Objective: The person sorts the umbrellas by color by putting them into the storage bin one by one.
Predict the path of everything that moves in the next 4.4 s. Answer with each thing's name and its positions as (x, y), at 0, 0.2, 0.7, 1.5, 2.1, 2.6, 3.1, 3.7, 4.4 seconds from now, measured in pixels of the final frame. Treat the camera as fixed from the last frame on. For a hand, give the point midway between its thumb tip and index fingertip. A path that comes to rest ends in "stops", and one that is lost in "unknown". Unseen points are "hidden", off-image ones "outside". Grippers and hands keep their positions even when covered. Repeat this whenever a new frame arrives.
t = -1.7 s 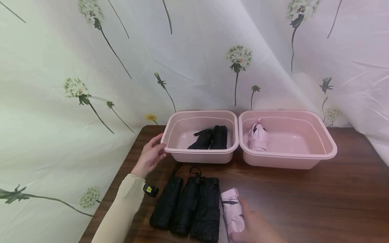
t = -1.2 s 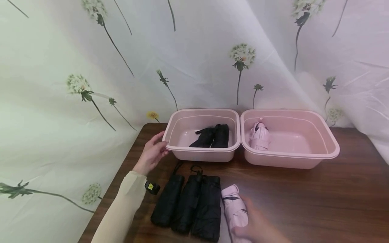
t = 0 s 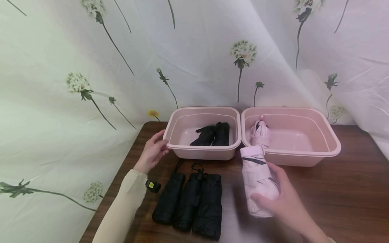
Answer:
pink folded umbrella: (258, 182) (267, 174) (288, 153) (307, 135) (306, 129) (305, 129) (303, 128) (277, 140) (277, 140)
right hand: (251, 178) (260, 172) (283, 152) (306, 134) (306, 129) (304, 129) (302, 128) (289, 134) (239, 159)

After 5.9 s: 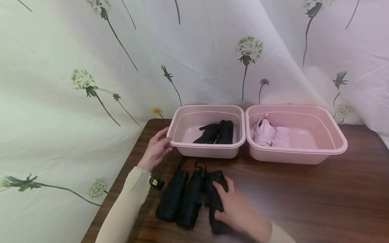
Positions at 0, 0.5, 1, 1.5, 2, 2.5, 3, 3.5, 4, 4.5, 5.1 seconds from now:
loosely wrapped black umbrella: (217, 201) (223, 201) (224, 202) (225, 202) (226, 201) (226, 194) (227, 174) (235, 152) (234, 135) (229, 126) (217, 120)
right hand: (206, 197) (209, 202) (212, 210) (216, 207) (220, 202) (220, 194) (221, 173) (228, 152) (230, 133) (225, 123) (213, 117)

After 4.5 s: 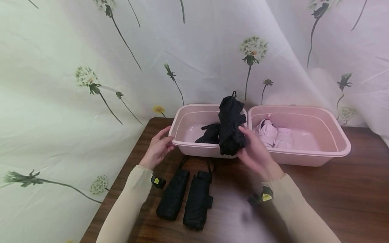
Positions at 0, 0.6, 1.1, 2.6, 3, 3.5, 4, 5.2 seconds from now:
loosely wrapped black umbrella: (231, 126) (220, 120) (215, 122) (192, 131) stops
black folded umbrella with strap: (198, 200) (198, 200) (198, 200) (198, 200) (198, 200) (197, 201) (195, 200) (206, 198)
right hand: (228, 122) (216, 116) (211, 118) (199, 147) (192, 169) (190, 185) (186, 188) (200, 201)

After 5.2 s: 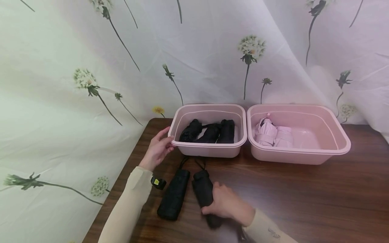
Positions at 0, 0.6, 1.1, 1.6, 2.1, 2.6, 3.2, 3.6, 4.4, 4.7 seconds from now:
black folded umbrella with strap: (206, 198) (206, 199) (205, 201) (207, 201) (210, 198) (209, 193) (217, 171) (227, 159) (233, 140) (235, 131)
right hand: (201, 201) (200, 204) (200, 206) (202, 204) (204, 202) (201, 194) (209, 169) (219, 158) (226, 140) (228, 133)

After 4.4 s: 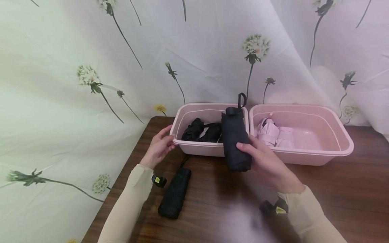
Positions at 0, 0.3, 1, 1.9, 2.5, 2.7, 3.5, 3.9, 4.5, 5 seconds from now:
black folded umbrella with strap: (236, 139) (239, 131) (236, 125) (227, 128) stops
right hand: (229, 139) (231, 132) (230, 124) (233, 124) (223, 128) (217, 132) (187, 164) (178, 174) (163, 191) (161, 193)

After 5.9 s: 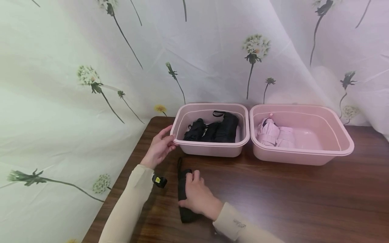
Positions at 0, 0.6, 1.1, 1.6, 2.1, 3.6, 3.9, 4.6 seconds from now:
black folded umbrella: (185, 195) (191, 196) (192, 201) (192, 201) (195, 200) (219, 167) (225, 159) (232, 141)
right hand: (175, 190) (184, 194) (184, 201) (184, 200) (187, 199) (209, 161) (218, 152) (226, 138)

